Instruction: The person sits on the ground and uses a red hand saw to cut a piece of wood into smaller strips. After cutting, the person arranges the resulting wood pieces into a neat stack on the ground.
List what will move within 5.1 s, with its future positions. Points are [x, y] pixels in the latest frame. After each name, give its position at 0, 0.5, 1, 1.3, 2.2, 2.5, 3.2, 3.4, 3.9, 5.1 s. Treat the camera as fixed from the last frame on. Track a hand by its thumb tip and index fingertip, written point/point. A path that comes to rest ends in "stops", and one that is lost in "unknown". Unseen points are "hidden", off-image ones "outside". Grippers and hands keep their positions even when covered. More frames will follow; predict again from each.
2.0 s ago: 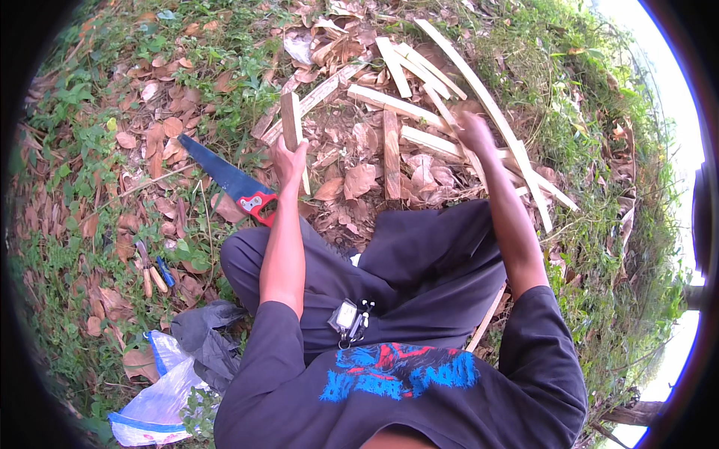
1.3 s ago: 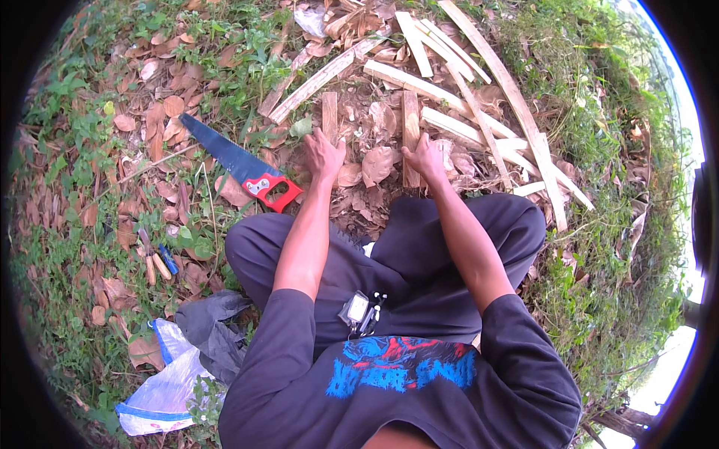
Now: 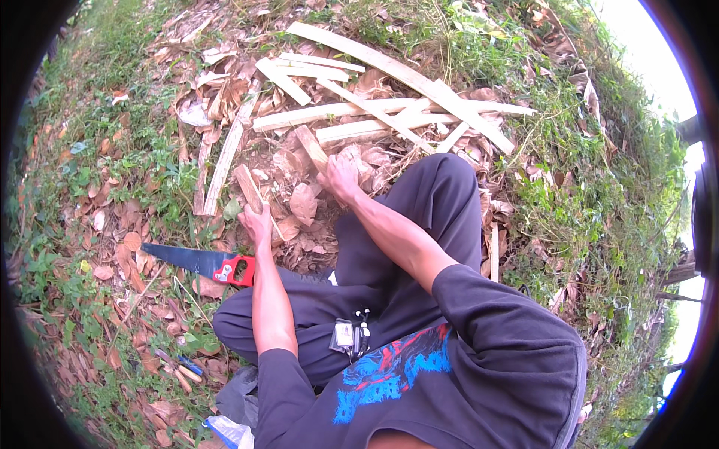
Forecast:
short brown wooden block: [255, 198] [201, 185] [223, 205] [223, 204] [218, 206] [222, 201] [536, 127] [538, 216] [505, 232] [271, 214]
short brown wooden block: [318, 156] [290, 115] [312, 150] [308, 152] [303, 153] [340, 116] [572, 301] [536, 289] [512, 275] [314, 193]
left hand: [267, 202]/[249, 203] [222, 192]/[199, 193] [232, 193]/[207, 192] [231, 193]/[215, 192] [227, 193]/[215, 193] [215, 186]/[206, 186] [512, 36]/[508, 38] [538, 166]/[530, 159] [520, 205]/[510, 194] [273, 190]/[244, 186]
right hand: [318, 173]/[333, 161] [307, 152]/[316, 129] [309, 156]/[319, 132] [305, 159]/[314, 140] [305, 156]/[313, 137] [324, 136]/[331, 110] [582, 264]/[580, 269] [549, 259]/[542, 262] [520, 251]/[517, 252] [302, 170]/[314, 148]

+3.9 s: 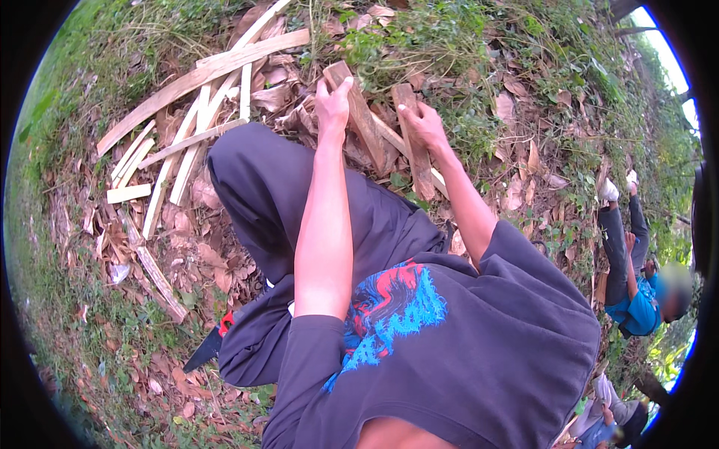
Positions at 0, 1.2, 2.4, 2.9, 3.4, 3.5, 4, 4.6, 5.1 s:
short brown wooden block: [359, 116] [205, 280] [210, 273] [217, 273] [217, 273] [217, 273] [217, 273] hidden hidden
short brown wooden block: [413, 141] [207, 242] [208, 225] [205, 229] [205, 229] [205, 229] [205, 229] [206, 224] [202, 221]
short wide pale wood slat: [129, 193] [129, 193] [129, 193] [129, 193] [131, 190] [129, 181] [162, 281] [207, 274] [196, 279]
left hand: [351, 76]/[338, 73] [195, 261]/[181, 276] [212, 261]/[200, 271] [198, 270]/[199, 277] [192, 268]/[194, 270] [190, 267]/[192, 268] [171, 283]/[162, 288] [218, 269]/[206, 280] [208, 274]/[205, 285]
right hand: [405, 108]/[410, 108] [192, 230]/[184, 209] [213, 227]/[206, 205] [169, 209]/[161, 191] [154, 184]/[147, 175] [151, 181]/[148, 172] [188, 275]/[188, 274] [226, 237]/[213, 210] [224, 232]/[218, 216]

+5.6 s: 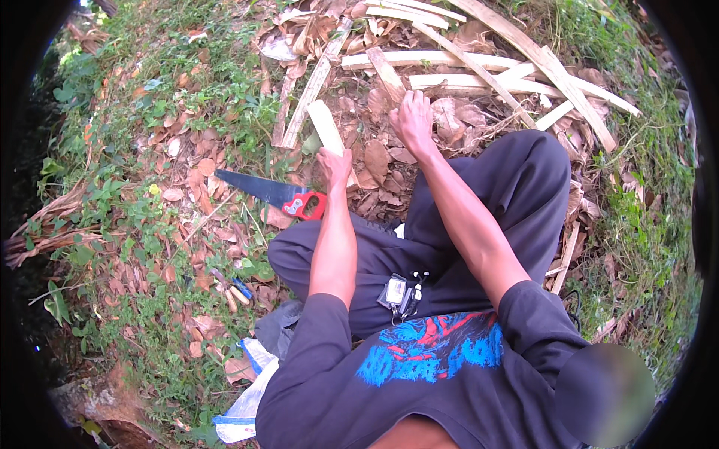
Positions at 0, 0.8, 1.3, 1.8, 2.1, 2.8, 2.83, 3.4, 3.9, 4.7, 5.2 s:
short brown wooden block: [395, 92] [401, 117] stops
thin pale wood strip: [429, 8] [429, 8] [429, 8] [429, 8] [429, 8] [429, 8] [429, 8] [429, 8] [429, 8] outside [397, 87]
right hand: [399, 112]/[409, 100] [403, 140]/[415, 128] [404, 143]/[418, 126] [415, 129]/[431, 114] [571, 241]/[576, 237] [532, 303]/[534, 301] [538, 300]/[543, 297] [575, 173]/[579, 175] [462, 29]/[463, 25] [450, 18]/[452, 13] [413, 127]/[422, 123]

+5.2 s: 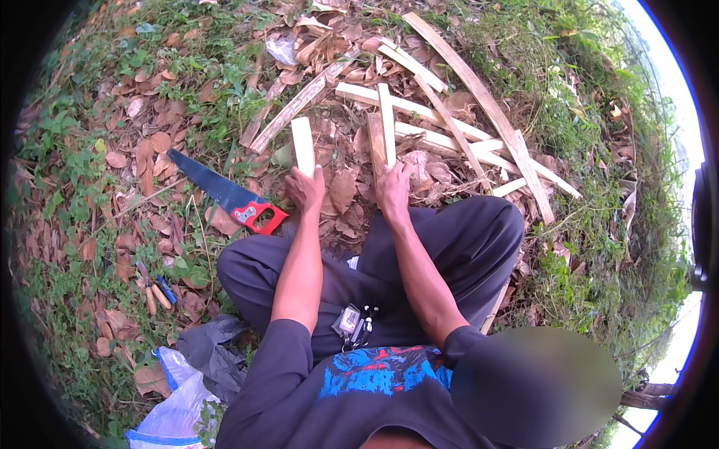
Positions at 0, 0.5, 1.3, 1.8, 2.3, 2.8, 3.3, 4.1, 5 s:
thin pale wood strip: [388, 129] [380, 151] [379, 147] [378, 147] [376, 149] [374, 151] [379, 154] stops
thin pale wood strip: [411, 68] [411, 68] [411, 68] [411, 68] [411, 68] [411, 68] [411, 68] [404, 68] [317, 136]
thin pale wood strip: [412, 62] [412, 62] [412, 62] [412, 62] [412, 62] [412, 62] [412, 62] [409, 62] [326, 123]
left hand: [319, 167]/[298, 171] [319, 169]/[298, 172] [319, 169]/[298, 170] [319, 170]/[298, 171] [317, 170]/[296, 170] [317, 170]/[295, 171] [316, 171]/[292, 168] [305, 149]/[292, 148] [329, 155]/[333, 144]
right hand: [387, 169]/[396, 168] [377, 191]/[392, 178] [380, 178]/[388, 177] [379, 180]/[388, 174] [378, 183]/[389, 172] [375, 187]/[387, 174] [392, 127]/[406, 114] [418, 74]/[424, 66] [341, 173]/[351, 149]

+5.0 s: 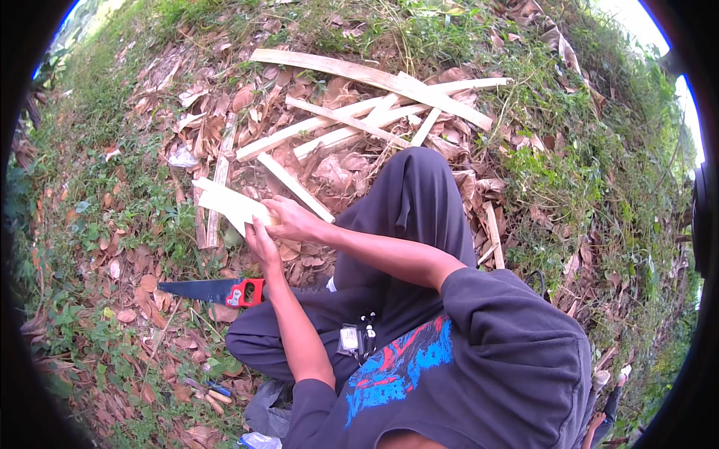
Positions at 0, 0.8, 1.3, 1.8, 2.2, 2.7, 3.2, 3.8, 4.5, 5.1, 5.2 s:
thin pale wood strip: [234, 210] [245, 178] [253, 172] [244, 185] stops
thin pale wood strip: [233, 196] [311, 197] [300, 212] [302, 208] [284, 234] [287, 237] [279, 234] [244, 201] [215, 215] [232, 244] [231, 245]
left hand: [252, 217]/[253, 205] [238, 196]/[232, 183] [255, 196]/[246, 182] [289, 238]/[283, 221] [277, 249]/[275, 236] [284, 249]/[278, 239] [278, 241]/[272, 231] [250, 208]/[244, 200] [223, 217]/[218, 218] [232, 234]/[219, 237] [240, 226]/[224, 225]
right hand: [266, 225]/[264, 201] [313, 207]/[310, 206] [299, 226]/[297, 223] [298, 225]/[294, 225] [314, 213]/[317, 211] [326, 210]/[325, 200] [321, 205]/[319, 189] [288, 167]/[282, 158] [304, 192]/[310, 172] [304, 178]/[309, 171] [304, 179]/[308, 171]

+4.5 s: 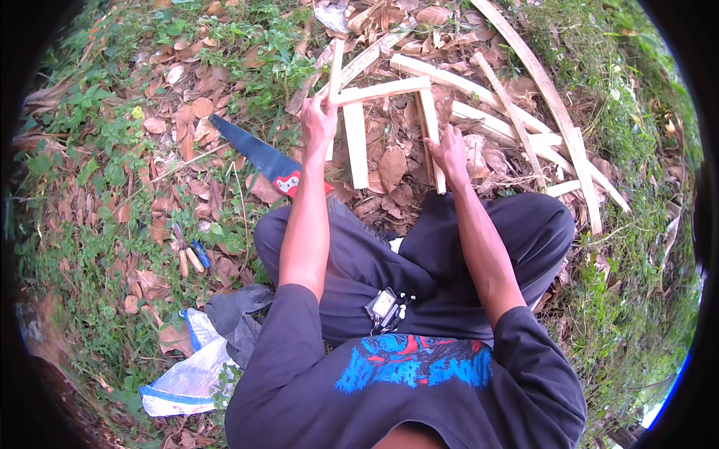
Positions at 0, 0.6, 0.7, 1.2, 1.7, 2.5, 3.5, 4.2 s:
short wide pale wood slat: [356, 141] [356, 141] [356, 141] [354, 143] [329, 132] [381, 95] stops
thin pale wood strip: [433, 137] [438, 130] [438, 130] [437, 130] [456, 121] [461, 117] [403, 105] [395, 109]
thin pale wood strip: [334, 95] [327, 135] [327, 136] [326, 127] stops
left hand: [335, 101]/[327, 98] [329, 123]/[313, 116] [344, 122]/[328, 109] [362, 137]/[345, 111] [321, 104]/[314, 101] [370, 101]/[385, 84] [351, 121]/[347, 105] [335, 119]/[336, 109]
right hand: [427, 140]/[446, 128] [440, 131]/[447, 128] [438, 131]/[446, 127] [434, 134]/[444, 125] [453, 127]/[459, 125] [454, 125]/[461, 126] [416, 109]/[409, 99] [446, 115]/[448, 103]

